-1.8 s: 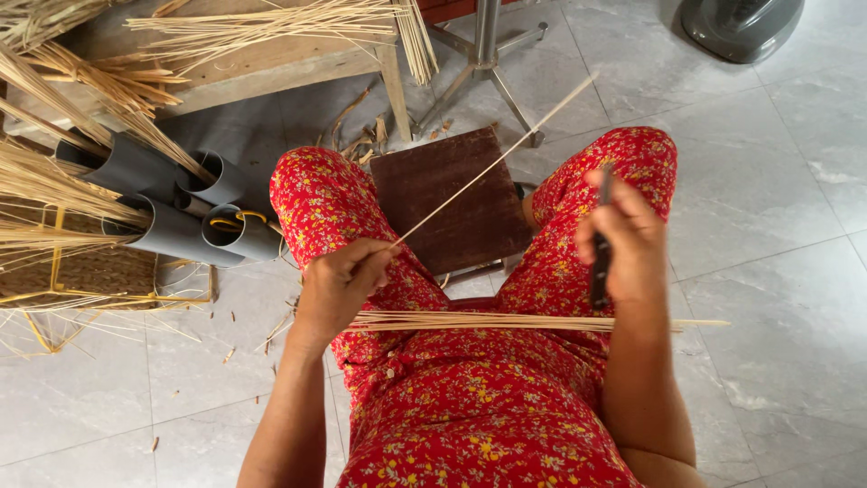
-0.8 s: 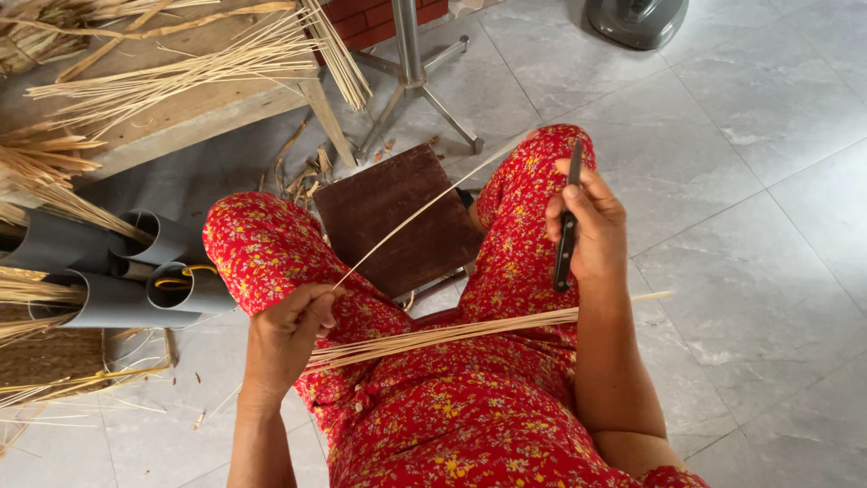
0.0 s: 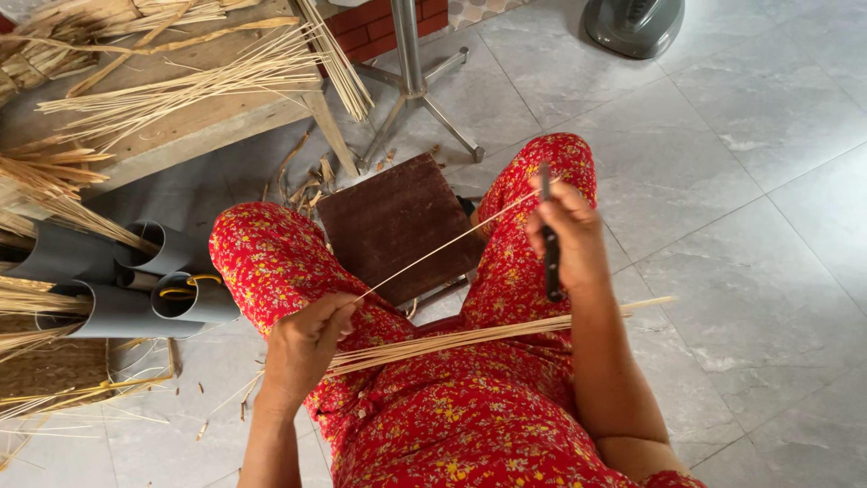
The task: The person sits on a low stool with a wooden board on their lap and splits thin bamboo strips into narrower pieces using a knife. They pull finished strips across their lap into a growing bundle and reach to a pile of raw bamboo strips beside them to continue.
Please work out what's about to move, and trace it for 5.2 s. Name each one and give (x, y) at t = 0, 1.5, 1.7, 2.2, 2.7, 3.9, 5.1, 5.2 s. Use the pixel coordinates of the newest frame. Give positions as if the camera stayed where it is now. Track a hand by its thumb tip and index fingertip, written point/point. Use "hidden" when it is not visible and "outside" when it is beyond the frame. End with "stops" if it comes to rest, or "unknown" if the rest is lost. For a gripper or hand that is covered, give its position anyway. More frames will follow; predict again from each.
black-handled knife: (549, 233) (457, 288) (444, 290) (512, 247) (500, 266) (520, 250) (440, 304) (448, 294)
thin bamboo strip: (447, 244) (464, 219) (471, 220) (463, 231) (445, 201) (451, 201) (465, 172) (475, 182)
left hand: (349, 311)/(354, 296) (380, 305)/(391, 299) (392, 304)/(403, 294) (376, 318)/(389, 316) (369, 307)/(380, 299) (370, 302)/(379, 298) (393, 308)/(409, 317) (389, 311)/(405, 322)
right hand: (543, 203)/(535, 182) (443, 280)/(422, 254) (425, 283)/(406, 263) (499, 220)/(480, 206) (490, 244)/(473, 219) (508, 223)/(496, 195) (422, 298)/(398, 281) (430, 286)/(407, 271)

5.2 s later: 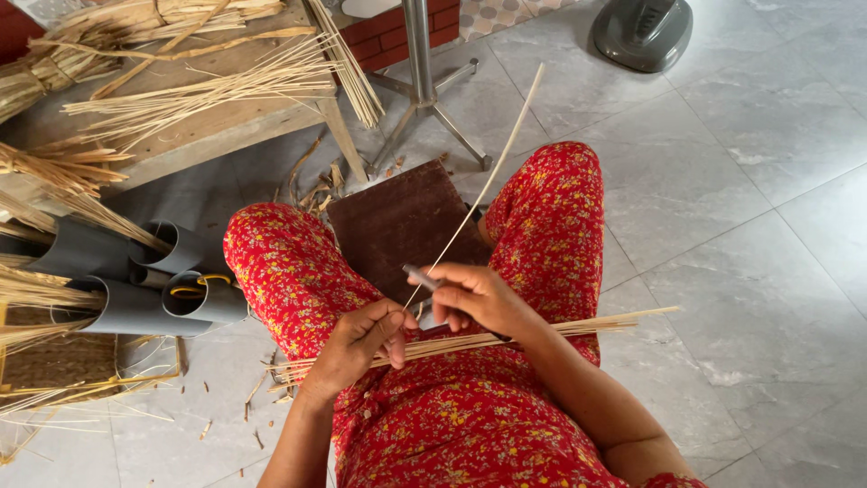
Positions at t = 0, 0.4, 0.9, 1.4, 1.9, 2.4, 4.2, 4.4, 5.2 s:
black-handled knife: (455, 300) (520, 250) (479, 292) (491, 266) (534, 251) (473, 285) (510, 289) (498, 281) (524, 255)
thin bamboo strip: (484, 190) (467, 249) (464, 231) (473, 228) (451, 233) (501, 231) hidden hidden hidden
left hand: (396, 315)/(412, 327) (373, 337)/(389, 348) (382, 312)/(392, 312) (376, 326)/(390, 326) (356, 330)/(372, 332) (399, 322)/(409, 322) (221, 120)/(204, 90) (259, 149)/(254, 131) (449, 371)/(446, 363)
right hand: (437, 291)/(415, 276) (509, 223)/(496, 209) (461, 277)/(441, 252) (476, 243)/(459, 231) (520, 227)/(507, 198) (457, 271)/(441, 268) (494, 280)/(483, 263) (488, 276)/(475, 261) (516, 252)/(504, 225)

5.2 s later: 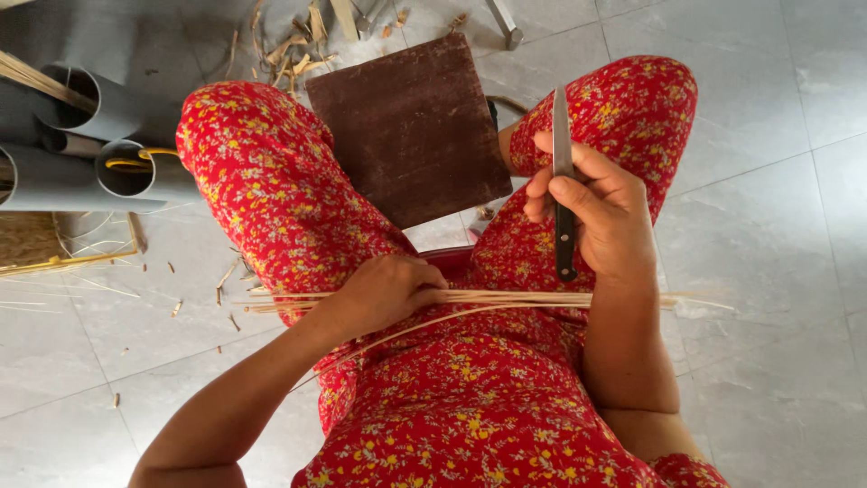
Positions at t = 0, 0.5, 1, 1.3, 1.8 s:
black-handled knife: (564, 186) (592, 197) (490, 236) (492, 214) (592, 179)
thin bamboo strip: hidden (439, 265) (466, 168) (478, 175) (437, 198)
left hand: (443, 296)/(439, 284) (389, 248)/(398, 236) (386, 225)/(389, 212) (391, 235)/(395, 223) (345, 242)/(351, 231)
right hand: (556, 180)/(546, 139) (587, 193)/(574, 152) (482, 222)/(461, 182) (483, 196)/(463, 173) (598, 157)/(589, 125)

